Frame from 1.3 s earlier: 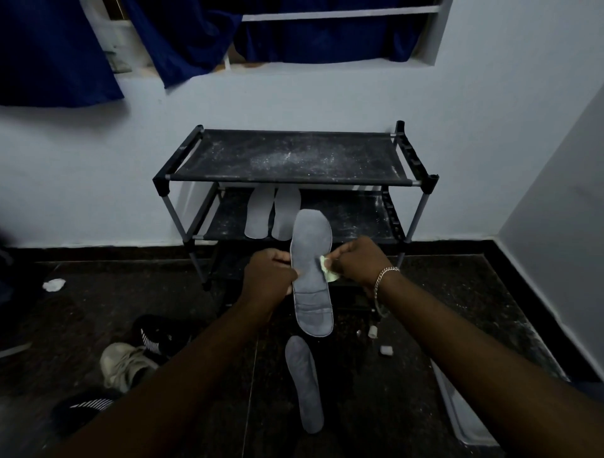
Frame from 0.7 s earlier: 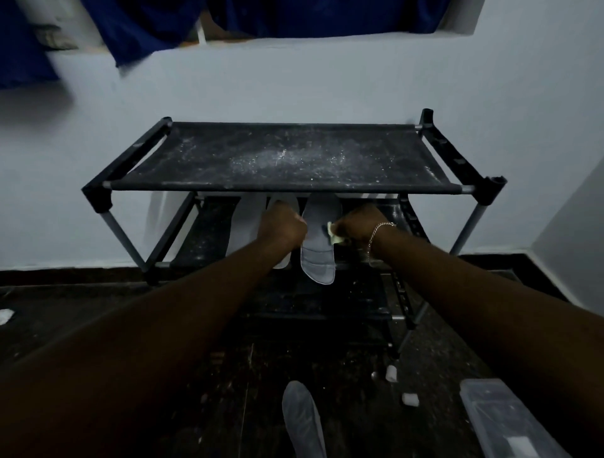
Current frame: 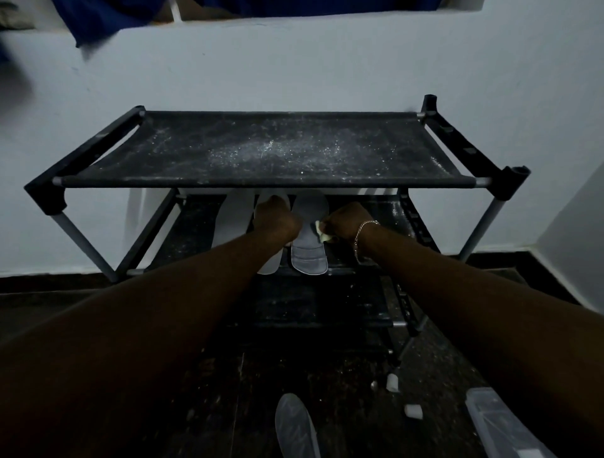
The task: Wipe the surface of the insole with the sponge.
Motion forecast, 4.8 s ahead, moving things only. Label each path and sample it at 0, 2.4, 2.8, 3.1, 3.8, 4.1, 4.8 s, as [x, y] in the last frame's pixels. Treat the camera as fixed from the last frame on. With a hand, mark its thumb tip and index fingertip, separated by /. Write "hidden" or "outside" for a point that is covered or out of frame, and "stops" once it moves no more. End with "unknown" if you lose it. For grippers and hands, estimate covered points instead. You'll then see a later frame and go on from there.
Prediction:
gray insole with zigzag marks: [298, 436] outside outside [301, 442] [293, 388] [292, 327] [249, 256]
small yellow-green sponge: [322, 230] outside outside [308, 451] [312, 439] [328, 402] hidden
right hand: [327, 227]/[328, 231] outside outside [302, 454]/[309, 457] [306, 435]/[310, 435] [318, 406]/[324, 395] unknown

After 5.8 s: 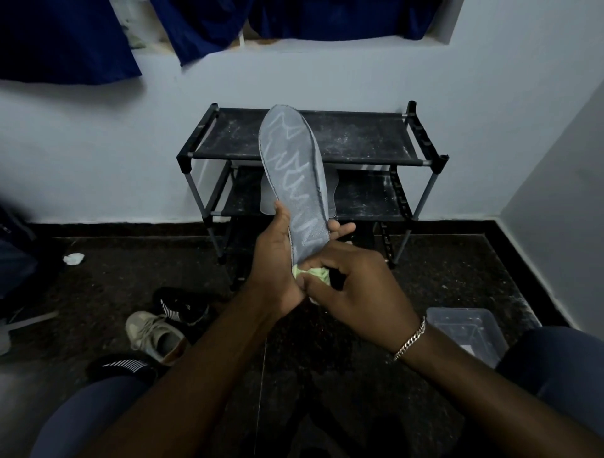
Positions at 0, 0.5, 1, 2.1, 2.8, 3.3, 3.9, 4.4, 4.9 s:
gray insole with zigzag marks: [299, 195] [300, 197] [297, 195] [295, 202] [288, 200] [288, 194] [287, 197] [292, 197] [287, 196]
small yellow-green sponge: [312, 274] [317, 269] [314, 277] [324, 276] [325, 277] [320, 274] [330, 265] [325, 273] [331, 266]
left hand: [286, 202]/[343, 221] [287, 204]/[345, 222] [284, 203]/[343, 221] [289, 207]/[326, 205] [280, 204]/[319, 198] [281, 202]/[330, 214] [282, 202]/[334, 221] [286, 207]/[339, 225] [282, 204]/[338, 218]
right hand: [305, 278]/[303, 271] [309, 268]/[305, 265] [308, 276]/[306, 276] [316, 276]/[315, 276] [316, 275]/[314, 274] [311, 276]/[309, 275] [323, 265]/[322, 263] [316, 275]/[314, 274] [323, 267]/[322, 264]

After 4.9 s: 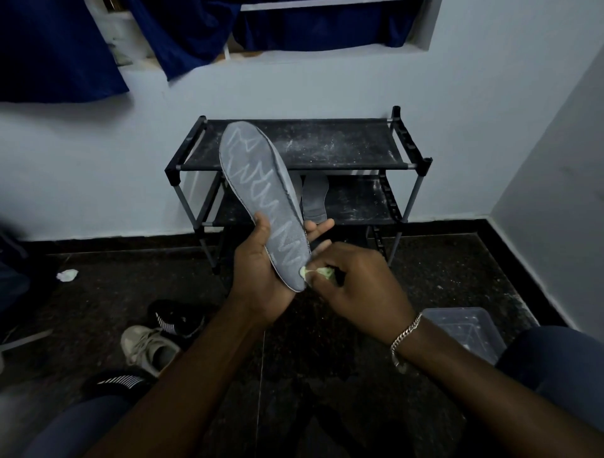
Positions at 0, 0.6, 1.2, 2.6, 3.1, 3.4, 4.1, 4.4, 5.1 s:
gray insole with zigzag marks: [270, 205] [269, 207] [267, 206] [280, 210] [285, 213] [285, 212] [291, 215] stops
left hand: [266, 213]/[320, 225] [264, 211]/[314, 225] [263, 212]/[313, 228] [276, 218]/[330, 234] [282, 219]/[337, 232] [281, 219]/[337, 232] [287, 221]/[340, 233] [288, 222]/[338, 231] [290, 225]/[342, 236]
right hand: [309, 274]/[308, 271] [307, 283]/[305, 277] [306, 279]/[307, 276] [314, 265]/[314, 268] [309, 266]/[307, 272] [312, 263]/[311, 267] [301, 266]/[298, 268] [302, 264]/[299, 265] [311, 263]/[308, 266]

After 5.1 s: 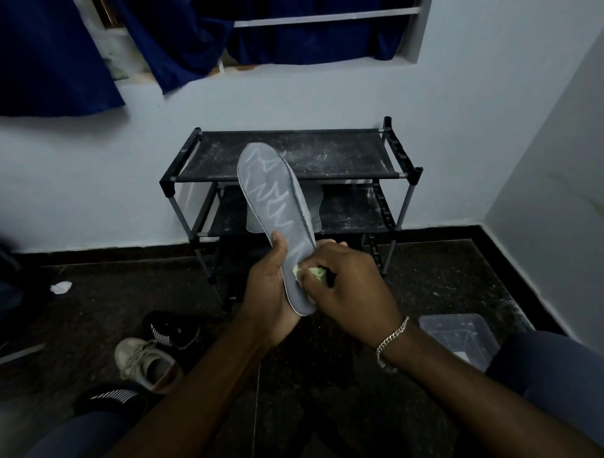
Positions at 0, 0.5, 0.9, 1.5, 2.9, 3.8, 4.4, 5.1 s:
gray insole with zigzag marks: [283, 227] [286, 228] [282, 228] [286, 228] [287, 223] [287, 226] [290, 229] [294, 231]
small yellow-green sponge: [311, 273] [305, 283] [307, 284] [307, 281] [317, 265] [319, 274] [315, 274] [312, 275]
right hand: [303, 273]/[300, 276] [297, 284]/[293, 287] [299, 287]/[295, 288] [297, 286]/[295, 284] [310, 268]/[310, 266] [311, 275]/[313, 271] [308, 276]/[309, 274] [303, 279]/[302, 278]

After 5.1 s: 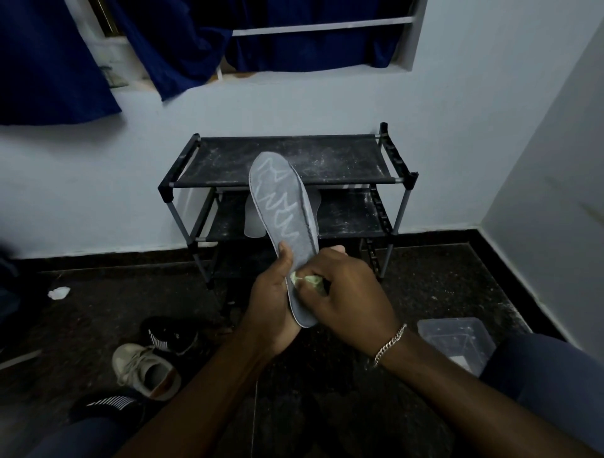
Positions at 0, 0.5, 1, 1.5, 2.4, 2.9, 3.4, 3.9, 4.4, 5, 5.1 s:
gray insole with zigzag marks: [291, 236] [287, 231] [279, 243] [283, 254] [287, 255] [286, 254] [287, 257] [290, 257] [290, 261] [295, 262] [295, 262]
small yellow-green sponge: [308, 280] [316, 275] [313, 283] [296, 283] [302, 287] [296, 289] [306, 289] [307, 275] [303, 290] [316, 272] [311, 278]
left hand: [288, 246]/[331, 253] [285, 246]/[337, 250] [266, 235]/[321, 243] [267, 233]/[323, 249] [271, 235]/[323, 247] [269, 234]/[325, 246] [269, 235]/[322, 249] [272, 237]/[320, 242] [271, 238]/[320, 252] [277, 241]/[319, 245] [275, 241]/[317, 247]
right hand: [300, 283]/[299, 282] [308, 275]/[307, 273] [304, 281]/[304, 280] [290, 288]/[285, 286] [293, 287]/[291, 289] [288, 295]/[284, 296] [297, 288]/[297, 291] [299, 277]/[299, 280] [295, 291]/[295, 295] [310, 271]/[312, 274] [302, 283]/[307, 287]

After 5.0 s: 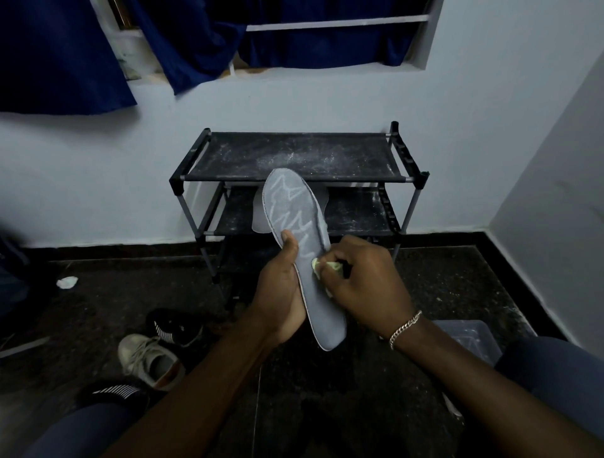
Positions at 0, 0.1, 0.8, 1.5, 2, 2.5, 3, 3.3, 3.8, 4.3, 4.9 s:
right hand: [321, 266]/[322, 269] [313, 278]/[317, 282] [320, 269]/[324, 276] [321, 266]/[319, 270] [319, 273]/[319, 275] [324, 267]/[323, 269] [318, 274]/[318, 276] [317, 274]/[316, 271] [315, 269]/[312, 265] [322, 264]/[320, 262] [317, 270]/[313, 266]

